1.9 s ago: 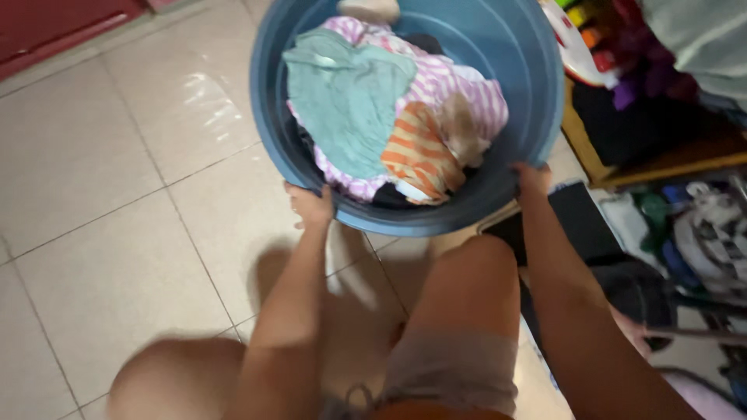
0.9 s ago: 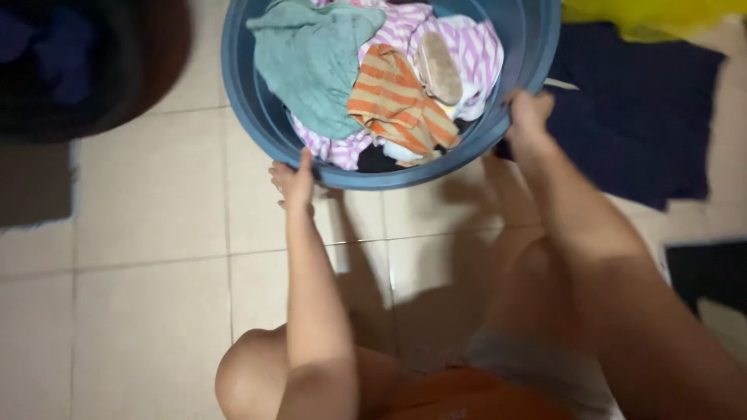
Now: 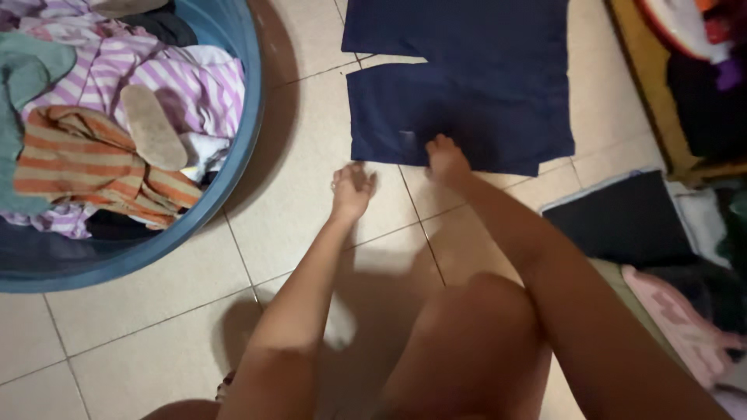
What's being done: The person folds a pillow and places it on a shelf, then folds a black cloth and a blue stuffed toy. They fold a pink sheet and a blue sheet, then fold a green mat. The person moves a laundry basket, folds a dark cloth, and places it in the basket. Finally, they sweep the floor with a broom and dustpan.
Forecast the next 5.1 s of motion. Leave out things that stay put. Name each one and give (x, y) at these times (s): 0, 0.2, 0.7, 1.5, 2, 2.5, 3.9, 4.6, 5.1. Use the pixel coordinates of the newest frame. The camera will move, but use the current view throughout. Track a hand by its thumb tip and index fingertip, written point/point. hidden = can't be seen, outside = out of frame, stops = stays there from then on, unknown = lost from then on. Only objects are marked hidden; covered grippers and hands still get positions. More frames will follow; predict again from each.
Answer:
navy blue shorts: (467, 76) (467, 76) (468, 100) (460, 145) (456, 158) (504, 129) (95, 34) stops
yellow mesh net with red strings: (463, 9) (463, 9) (463, 9) (463, 9) (463, 9) (463, 9) (463, 9) outside outside
left hand: (372, 177)/(357, 164) (374, 170)/(353, 166) (369, 177)/(359, 175) (331, 234)/(325, 218) (344, 228)/(336, 219) (528, 295)/(568, 245) unknown
right hand: (429, 166)/(429, 152) (381, 160)/(369, 140) (389, 181)/(384, 174) (393, 99)/(389, 98) (353, 144)/(354, 141) outside outside outside outside

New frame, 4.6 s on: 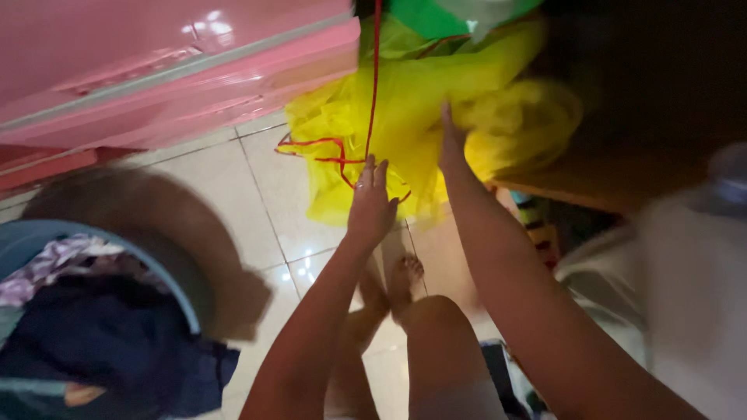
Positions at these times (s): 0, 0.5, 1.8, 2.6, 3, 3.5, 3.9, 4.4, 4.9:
left hand: (395, 201)/(382, 162) (379, 202)/(367, 173) unknown
right hand: (441, 106)/(469, 108) (424, 97)/(427, 96) unknown

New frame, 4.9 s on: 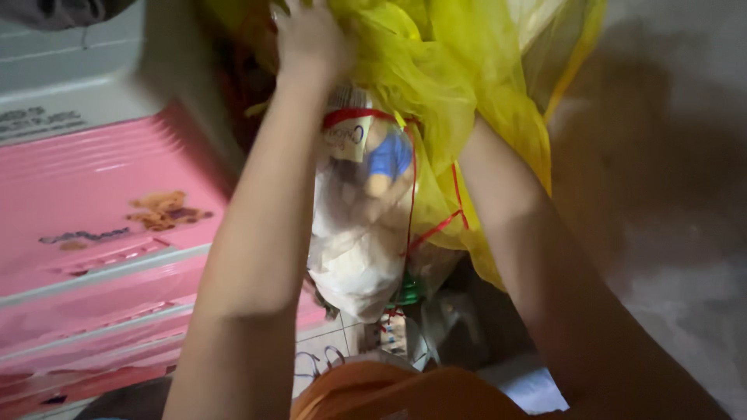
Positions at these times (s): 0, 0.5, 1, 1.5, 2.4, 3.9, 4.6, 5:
yellow mesh net with red strings: (449, 87) (414, 76) (417, 84) (417, 84) hidden hidden hidden hidden
left hand: (356, 28)/outside (372, 182)/(328, 100) (364, 153)/(325, 92) (346, 221)/(325, 190) (218, 315)/(187, 306) outside outside outside
right hand: (411, 68)/(412, 56) (392, 60)/(386, 50) (418, 81)/(420, 53) (364, 129)/(355, 115) (185, 215)/(166, 201) outside outside outside

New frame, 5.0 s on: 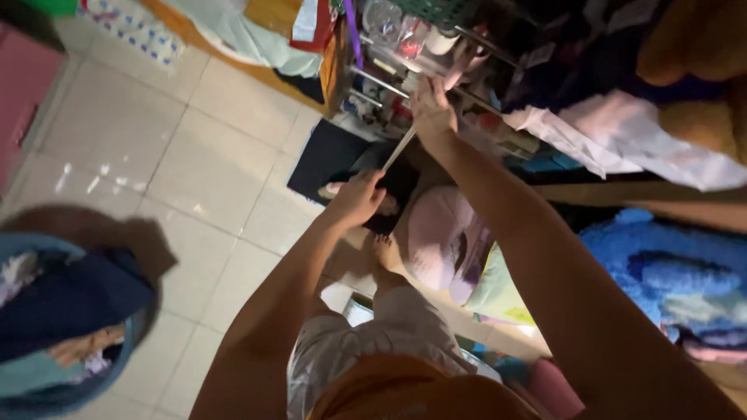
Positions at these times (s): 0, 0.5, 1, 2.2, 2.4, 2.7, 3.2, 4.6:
pink broom with metal handle: (356, 196) (360, 190) (351, 190) (301, 170) (269, 181) (234, 203) (209, 245) (373, 168)
black long-handled dustpan: (379, 163) (383, 150) (384, 156) (198, 228) (191, 253) (175, 296) (179, 329) (217, 330)
left hand: (382, 189)/(380, 170) (428, 124)/(424, 109) (433, 144)/(437, 142) (169, 328)/(170, 328) (174, 357)/(181, 355) (180, 391)/(187, 388) (191, 419)/(202, 412) (281, 324)/(285, 318)
right hand: (420, 118)/(416, 95) (440, 126)/(436, 113) (436, 211)/(434, 200) (377, 255)/(385, 251) (326, 261)/(339, 258) (296, 268)/(305, 261) (276, 300)/(280, 299) (345, 293)/(344, 283)

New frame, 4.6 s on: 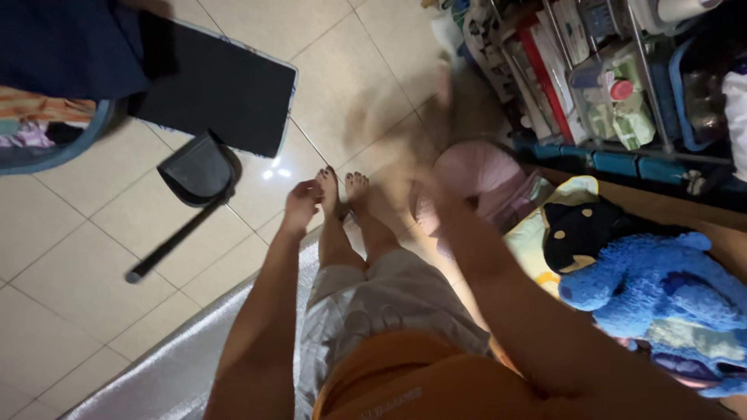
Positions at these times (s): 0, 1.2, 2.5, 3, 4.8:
pink broom with metal handle: (441, 87) outside (463, 13) outside outside
left hand: (318, 187)/(319, 185) (321, 111)/(313, 104) outside outside outside
right hand: (387, 189)/(388, 180) (390, 94)/(388, 86) outside outside outside

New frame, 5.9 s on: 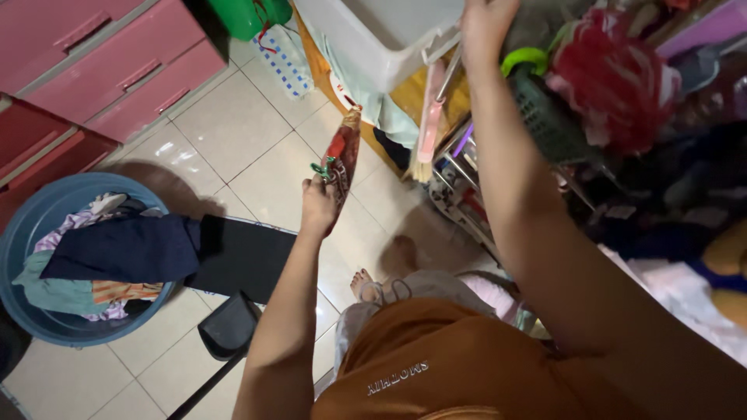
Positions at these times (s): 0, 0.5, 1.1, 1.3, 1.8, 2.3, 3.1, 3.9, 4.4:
pink broom with metal handle: (430, 119) (381, 204) (416, 170) (420, 171) (427, 190) (370, 209) (338, 175) (294, 120) (272, 84)
red snack bag: (341, 161) (357, 131) (454, 75) (459, 85) (439, 99) stops
left hand: (330, 186)/(325, 175) (342, 160)/(342, 151) (426, 98)/(417, 76) (426, 105)/(419, 83) (435, 137)/(440, 122) (421, 247)/(419, 224) (321, 289)/(313, 285) (274, 214)/(270, 214) (265, 223)/(264, 225)
right hand: outside (427, 121)/(435, 116) (438, 134)/(444, 142) (434, 139)/(445, 142) (418, 158)/(420, 153) (440, 244)/(441, 247) (371, 226)/(373, 234) (298, 184)/(301, 187) (313, 135)/(316, 137)

